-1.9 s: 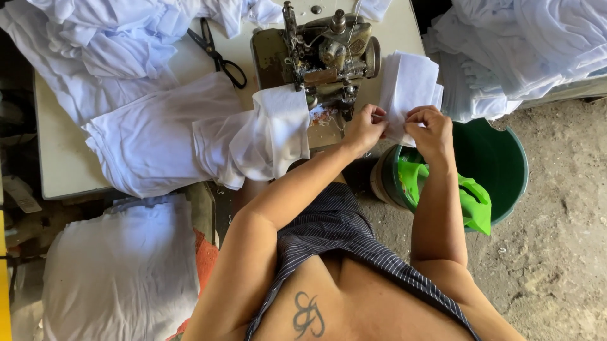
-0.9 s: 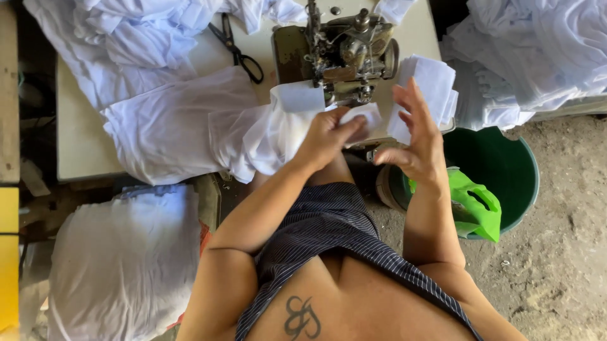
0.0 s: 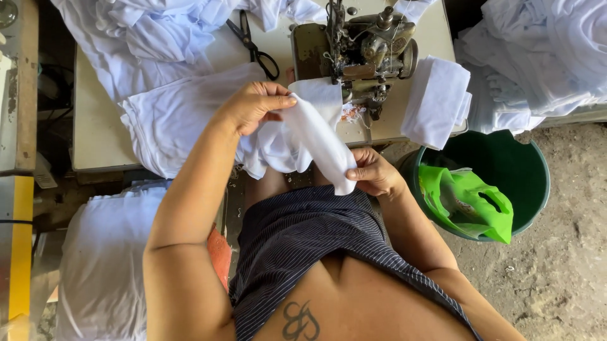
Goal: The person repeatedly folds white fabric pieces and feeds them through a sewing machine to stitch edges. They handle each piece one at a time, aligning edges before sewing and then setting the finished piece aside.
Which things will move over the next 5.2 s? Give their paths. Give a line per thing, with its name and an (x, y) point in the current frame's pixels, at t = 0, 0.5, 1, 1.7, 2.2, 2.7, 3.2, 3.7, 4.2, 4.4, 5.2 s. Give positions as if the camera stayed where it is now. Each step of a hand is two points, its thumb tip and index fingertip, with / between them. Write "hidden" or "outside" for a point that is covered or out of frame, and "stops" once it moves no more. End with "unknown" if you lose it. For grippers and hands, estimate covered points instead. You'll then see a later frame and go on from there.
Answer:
white garment: (266, 147) (266, 147) (266, 147) (266, 147) (283, 123) (287, 124) (286, 115) (288, 114) (291, 108) (284, 108) (283, 103)
white fabric strip: (320, 138) (329, 129) (329, 118) (331, 136) (330, 140) (334, 140) (333, 124) (331, 117) (329, 92) (326, 86) (320, 70)
left hand: (296, 101)/(294, 99) (319, 95)/(301, 88) (307, 73)/(301, 67) (320, 88)/(317, 75) (329, 100)/(326, 100) (335, 111)/(340, 90) (337, 116)/(341, 105) (331, 117)/(339, 106) (327, 114)/(338, 104) (326, 101)/(337, 94) (335, 102)/(339, 100)
right hand: (344, 176)/(337, 165) (347, 181)/(349, 183) (350, 164)/(362, 177) (334, 180)/(336, 184) (328, 186)/(332, 184) (331, 176)/(333, 176) (351, 115)/(337, 102) (347, 112)/(337, 101) (347, 112)/(340, 107) stops

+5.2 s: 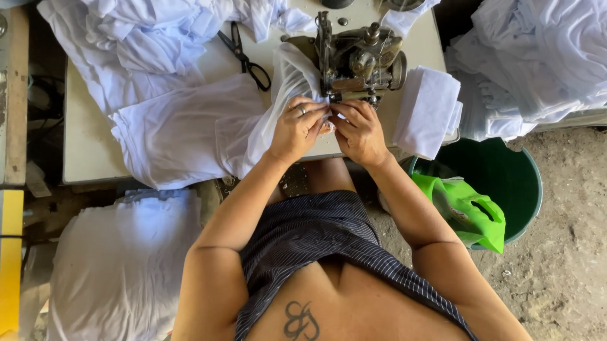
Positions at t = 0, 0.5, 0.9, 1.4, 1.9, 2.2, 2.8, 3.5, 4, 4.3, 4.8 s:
white garment: (250, 137) (247, 134) (238, 137) (248, 140) (272, 143) (239, 148) (240, 141) (213, 149) (211, 145) (251, 149) (244, 141)
white fabric strip: (309, 81) (300, 66) (276, 75) (279, 108) (269, 116) (158, 140) (180, 105) (105, 113) hidden hidden hidden
left hand: (325, 112)/(329, 110) (323, 107)/(325, 106) (312, 83)/(311, 66) (321, 118)/(320, 116) (232, 95)/(226, 89) (149, 156)/(127, 144) (175, 115)/(169, 103) (101, 122)/(88, 113) (265, 141)/(267, 139) (242, 123)/(251, 121) (310, 105)/(302, 92)
right hand: (333, 120)/(328, 117) (338, 136)/(343, 121) (310, 148)/(312, 137) (285, 163)/(291, 159) (307, 169)/(308, 153) (313, 157)/(317, 155) (289, 157)/(281, 136) (289, 145)/(290, 149) (285, 129)/(287, 142) (278, 153)/(284, 139) (307, 166)/(305, 157)

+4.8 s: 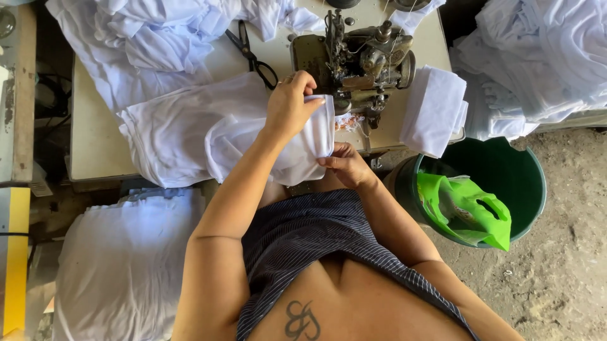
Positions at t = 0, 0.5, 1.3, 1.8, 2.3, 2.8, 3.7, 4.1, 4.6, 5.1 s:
white garment: (251, 137) (254, 145) (262, 142) (275, 142) stops
white fabric strip: hidden hidden (434, 109) (437, 105) (439, 108) (433, 140) (319, 124) (334, 138) (329, 122) (339, 137)
left hand: (320, 101)/(311, 88) (334, 127)/(331, 107) (351, 121)/(342, 95) (407, 137)/(409, 132) (419, 130)/(422, 124) (425, 157)/(420, 103) (291, 90)/(295, 91) (308, 93)/(311, 107) (310, 77)/(308, 71) (331, 89)/(326, 78)
right hand: (316, 162)/(314, 153) (315, 163)/(316, 169) (367, 148)/(368, 145) (429, 137)/(430, 135) (460, 117)/(457, 113) (435, 133)/(426, 125) (348, 163)/(346, 163) (349, 196)/(346, 188) (352, 165)/(352, 169) (344, 180)/(355, 193)

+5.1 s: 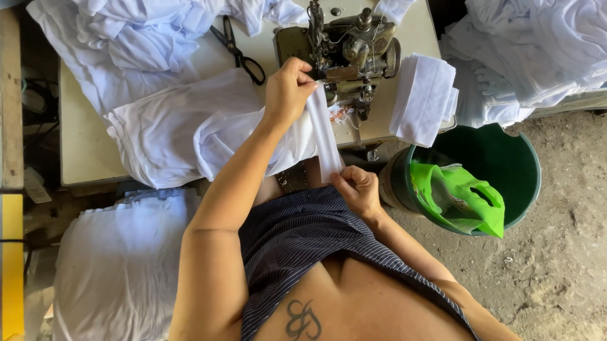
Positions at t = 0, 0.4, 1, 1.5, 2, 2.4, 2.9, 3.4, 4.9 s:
white garment: (237, 137) (237, 137) (242, 140) (241, 137) (236, 137) (240, 133) (241, 129) (238, 126) (225, 127)
white fabric strip: (324, 133) (318, 137) (319, 152) (320, 138) (315, 126) (317, 118) (311, 95) (307, 80) (292, 68)
left hand: (315, 84)/(310, 73) (303, 87)/(301, 77) (342, 122)/(326, 94) (315, 126)/(329, 110) (313, 114)/(323, 105) (319, 115)/(323, 104) (313, 112)/(322, 103) (316, 108)/(320, 101) (294, 75)/(292, 58)
right hand: (333, 175)/(344, 188) (327, 182)/(333, 155) (317, 186)/(324, 186) (321, 179)/(323, 171) (337, 120)/(322, 108) (335, 113)/(321, 105) (335, 114)/(324, 110) (332, 115)/(323, 112) (316, 147)/(316, 133)

